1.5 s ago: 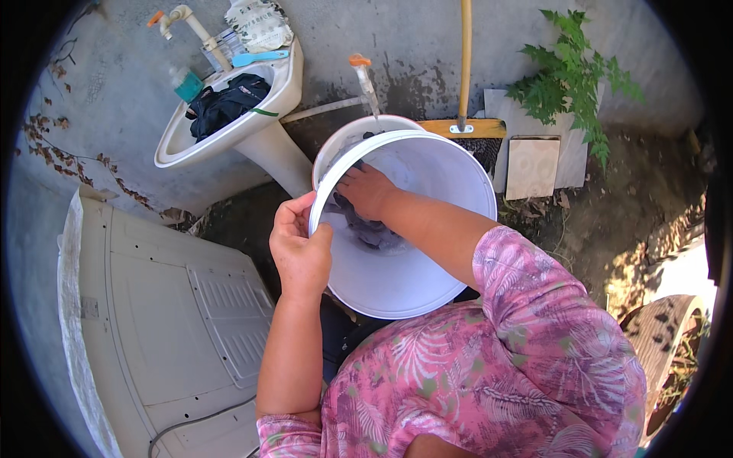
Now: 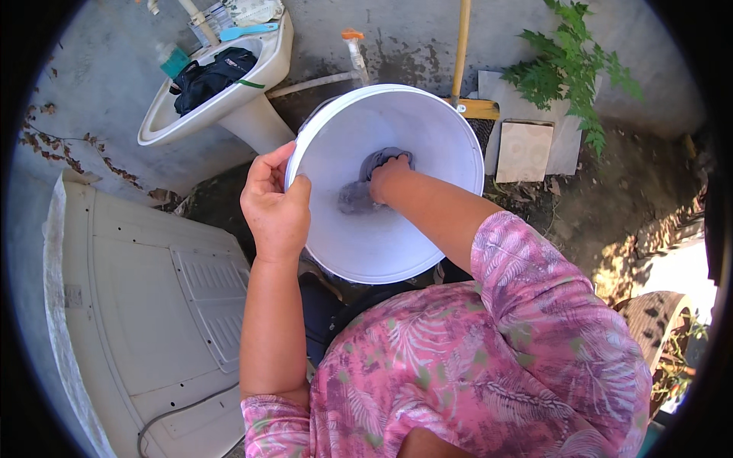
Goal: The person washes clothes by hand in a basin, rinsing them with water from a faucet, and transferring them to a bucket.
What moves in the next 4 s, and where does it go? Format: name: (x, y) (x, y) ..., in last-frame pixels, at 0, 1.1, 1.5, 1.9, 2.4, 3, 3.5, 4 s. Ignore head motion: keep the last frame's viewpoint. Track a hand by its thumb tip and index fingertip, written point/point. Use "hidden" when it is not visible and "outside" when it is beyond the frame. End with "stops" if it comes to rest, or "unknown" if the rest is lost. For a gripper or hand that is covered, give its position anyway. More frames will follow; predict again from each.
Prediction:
white plastic bucket: (384, 185) (343, 177) (346, 188) (354, 205) (358, 207) (295, 212) (286, 217) (287, 214)
gray cloth: (372, 177) (356, 174) (307, 199) (341, 200) (332, 239) (307, 210) (320, 204) (235, 47)
left hand: (301, 175)/(293, 148) (265, 177)/(252, 159) (266, 174)/(250, 166) (280, 196)/(264, 175) (279, 204)/(264, 181) (228, 230)/(212, 214) (236, 233)/(221, 225) (241, 232)/(227, 226)
right hand: (380, 192)/(382, 179) (398, 178)/(396, 173) (289, 158)/(279, 144) (349, 208)/(345, 172) (326, 238)/(327, 230) (294, 194)/(298, 193) (307, 192)/(313, 189) (229, 28)/(237, 34)

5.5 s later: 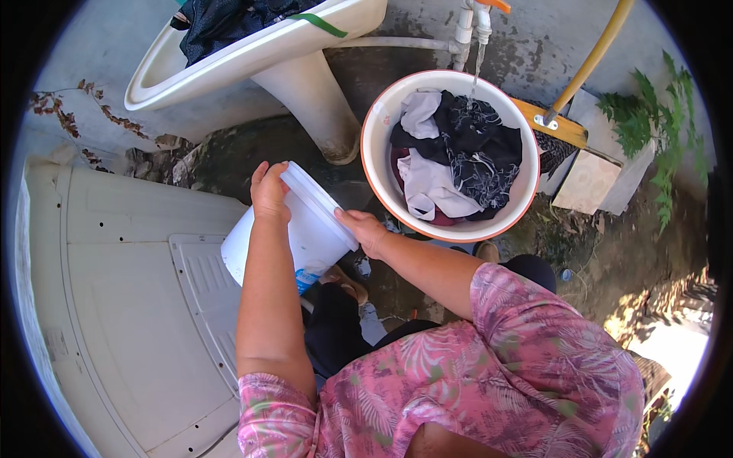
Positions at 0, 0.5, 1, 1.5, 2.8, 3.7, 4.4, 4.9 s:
white plastic bucket: (292, 231) (275, 228) (314, 281) (596, 436) (568, 232) (556, 205) stops
black patterned garment: (479, 155) (479, 155) (479, 155) (479, 155) (479, 155) (479, 155) (479, 155) (471, 167)
pale pink garment: (433, 187) (433, 187) (433, 187) (433, 187) (433, 187) (433, 187) (433, 187) (459, 203)
left hand: (285, 162)/(270, 161) (274, 151)/(255, 144) (172, 291)/(183, 218) unknown
right hand: (335, 210)/(330, 220) (334, 204)/(325, 216) (333, 323)/(332, 320) outside/(542, 449) (562, 232)/(563, 228) (486, 204)/(484, 193) (535, 183)/(536, 176) (458, 156)/(461, 125)

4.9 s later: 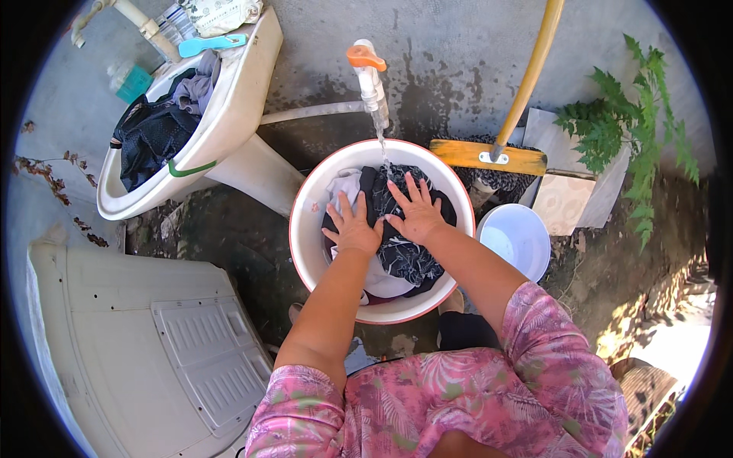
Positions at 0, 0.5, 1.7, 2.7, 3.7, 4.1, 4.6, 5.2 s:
black patterned garment: (407, 227) (396, 234) (394, 252) (402, 276) (417, 242) (410, 204) (427, 279) (416, 213)
pale pink garment: (378, 275) (367, 259) (367, 259) (353, 245) (362, 201) (379, 227) (379, 198) (363, 250)
dark maroon garment: (380, 299) (380, 299) (380, 299) (386, 225) (371, 242) (394, 262) (393, 250) (385, 266)
left hand: (381, 220)/(360, 193) (369, 206)/(353, 205) (374, 239)/(352, 199) (378, 240)/(349, 202) (333, 206)/(342, 225) (379, 249)/(353, 210) (373, 221)/(364, 200) (349, 268)/(340, 252)
right hand: (390, 218)/(392, 184) (382, 205)/(399, 189) (388, 225)/(393, 192) (405, 232)/(419, 201) (408, 247)/(404, 234) (406, 233)/(415, 198) (394, 202)/(401, 193) (410, 168)/(432, 174)

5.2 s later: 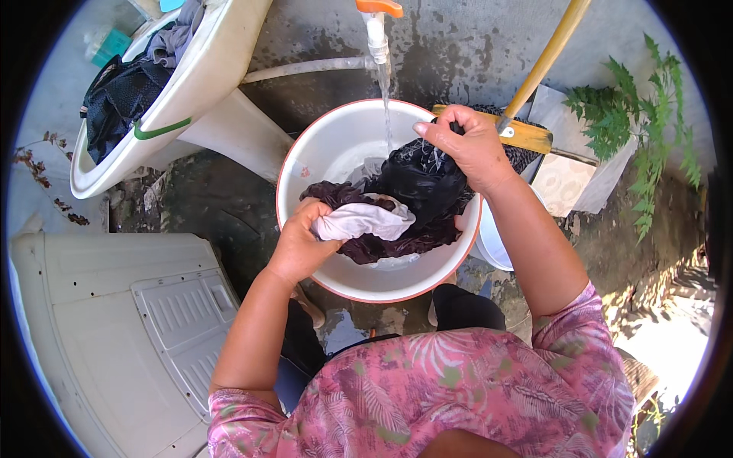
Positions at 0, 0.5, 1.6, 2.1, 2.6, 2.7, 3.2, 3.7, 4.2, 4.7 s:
black patterned garment: (426, 181) (445, 169) (445, 169) (445, 169) (445, 169) (445, 169) (445, 169) hidden hidden hidden
pale pink garment: (362, 221) (359, 203) (297, 214) (335, 186) (359, 176) (357, 176) (341, 151) (331, 185) (287, 163) (361, 175)
dark maroon garment: (384, 238) (371, 243) (362, 224) (365, 236) (340, 234) (336, 230) (395, 199) (396, 200) (407, 200) (408, 207)
left hand: (342, 239)/(332, 222) (334, 221)/(328, 199) (248, 198)/(279, 179) (242, 200)/(249, 184) (281, 215)/(308, 202) (272, 212)/(298, 197) (270, 194)/(268, 186) (327, 219)/(331, 214) (145, 163)/(154, 149) (329, 211)/(309, 179)
right hand: (418, 130)/(443, 139) (377, 222)/(378, 197) (356, 243)/(367, 218) (421, 157)/(422, 172) (360, 259)/(367, 217) (365, 245)/(361, 225) (516, 133)/(508, 120) (354, 253)/(360, 205) (497, 180)/(493, 170) (470, 194)/(485, 157)

